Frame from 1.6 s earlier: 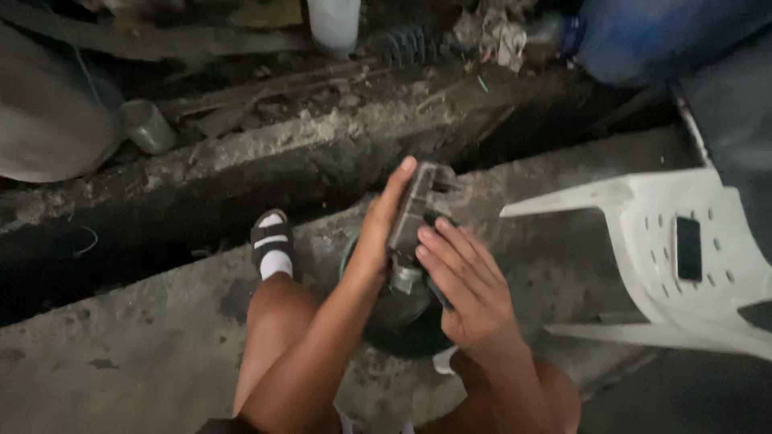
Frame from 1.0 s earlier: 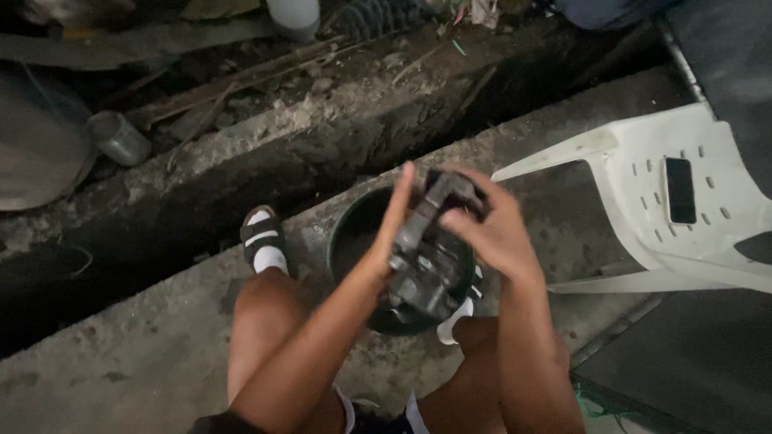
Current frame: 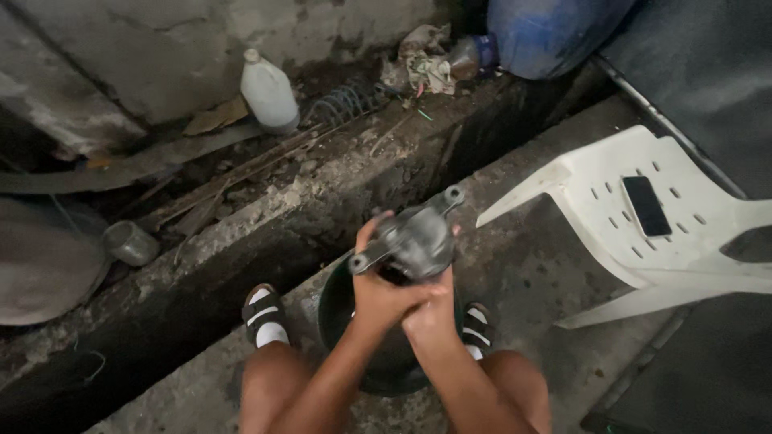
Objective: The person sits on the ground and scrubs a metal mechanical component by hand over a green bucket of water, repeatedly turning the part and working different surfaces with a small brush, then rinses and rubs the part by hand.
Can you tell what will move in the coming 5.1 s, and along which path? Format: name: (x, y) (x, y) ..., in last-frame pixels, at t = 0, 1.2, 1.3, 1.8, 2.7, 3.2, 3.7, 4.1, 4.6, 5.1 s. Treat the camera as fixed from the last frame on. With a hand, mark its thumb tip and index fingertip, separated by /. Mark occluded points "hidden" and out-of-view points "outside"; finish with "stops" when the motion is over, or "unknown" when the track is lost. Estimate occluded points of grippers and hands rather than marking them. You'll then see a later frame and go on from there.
gray metal brake caliper: (413, 242) (344, 237) (349, 238) (348, 239) (341, 241) (327, 239) (324, 234) (332, 258) (333, 299) (340, 278)
left hand: (437, 295)/(386, 217) (339, 253)/(333, 221) (347, 256)/(337, 222) (345, 253)/(333, 220) (340, 249)/(327, 220) (326, 248)/(317, 221) (318, 245)/(317, 222) (290, 251)/(329, 237) (280, 291)/(323, 260) (294, 268)/(334, 246)
right hand: (454, 242)/(421, 223) (391, 279)/(382, 250) (395, 268)/(382, 245) (401, 267)/(382, 245) (389, 265)/(373, 247) (388, 270)/(373, 238) (388, 263)/(373, 237) (410, 281)/(407, 280) (379, 338)/(379, 326) (392, 292)/(383, 275)

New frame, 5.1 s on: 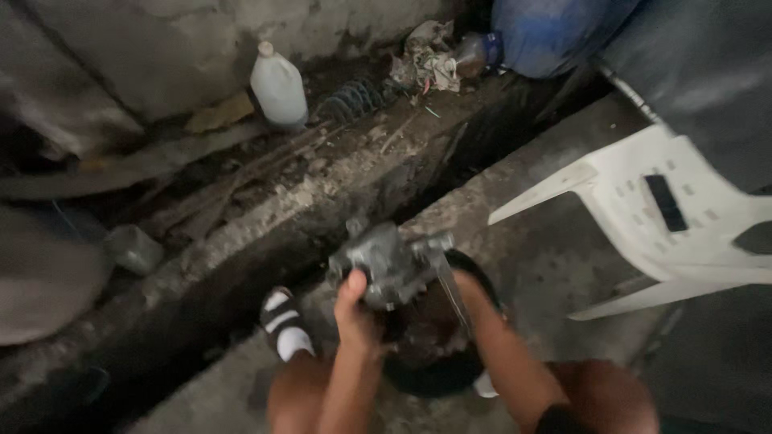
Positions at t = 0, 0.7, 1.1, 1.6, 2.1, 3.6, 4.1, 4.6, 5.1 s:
gray metal brake caliper: (398, 283) (449, 244) (463, 245) (436, 239) (435, 238) (426, 244) (431, 245) (424, 253) (428, 243)
small black scrubber: hidden (496, 166) (508, 172) (470, 243) (464, 233) (455, 247) (455, 261) (459, 271) (455, 263)
left hand: (355, 274)/(385, 250) (410, 218)/(455, 222) (426, 217)/(469, 224) (430, 227)/(433, 222) (446, 228)/(430, 219) (446, 254)/(424, 241) (450, 258)/(426, 244) (439, 260)/(419, 244) (447, 255)/(422, 242)
right hand: (420, 293)/(408, 275) (493, 165)/(473, 152) (518, 171)/(502, 153) (480, 246)/(474, 221) (476, 250)/(469, 227) (466, 261)/(453, 234) (455, 282)/(452, 239) (457, 289)/(448, 245) (454, 287)/(447, 236)

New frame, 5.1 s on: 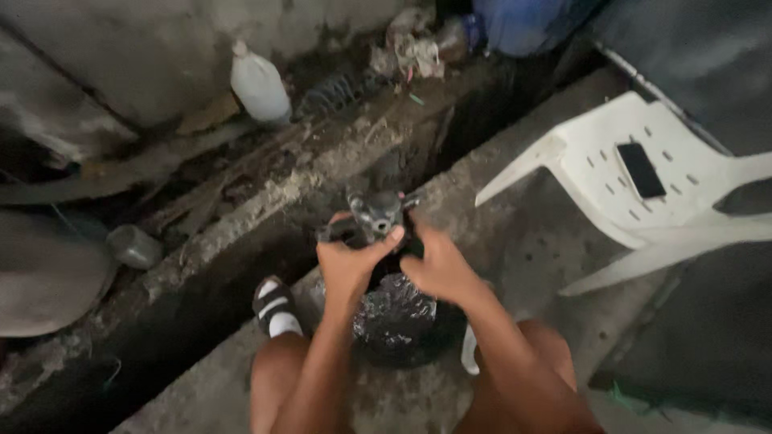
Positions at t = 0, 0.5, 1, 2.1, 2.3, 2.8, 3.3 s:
gray metal brake caliper: (379, 221) (386, 221) (383, 220) (399, 224) (422, 254) (439, 293) (433, 289)
small black scrubber: (411, 239) (422, 246) (419, 244) (440, 259) (437, 255) (429, 240) (431, 242)
left hand: (396, 230)/(375, 220) (401, 228)/(386, 220) (398, 219)/(385, 213) (403, 240)/(386, 207) (436, 283)/(400, 231) (430, 279)/(414, 238) (440, 311)/(411, 240)
right hand: (410, 262)/(404, 214) (415, 269)/(421, 208) (419, 264)/(420, 207) (448, 219)/(420, 218) (430, 211)/(403, 216) (438, 226)/(405, 223) (440, 229)/(410, 230)

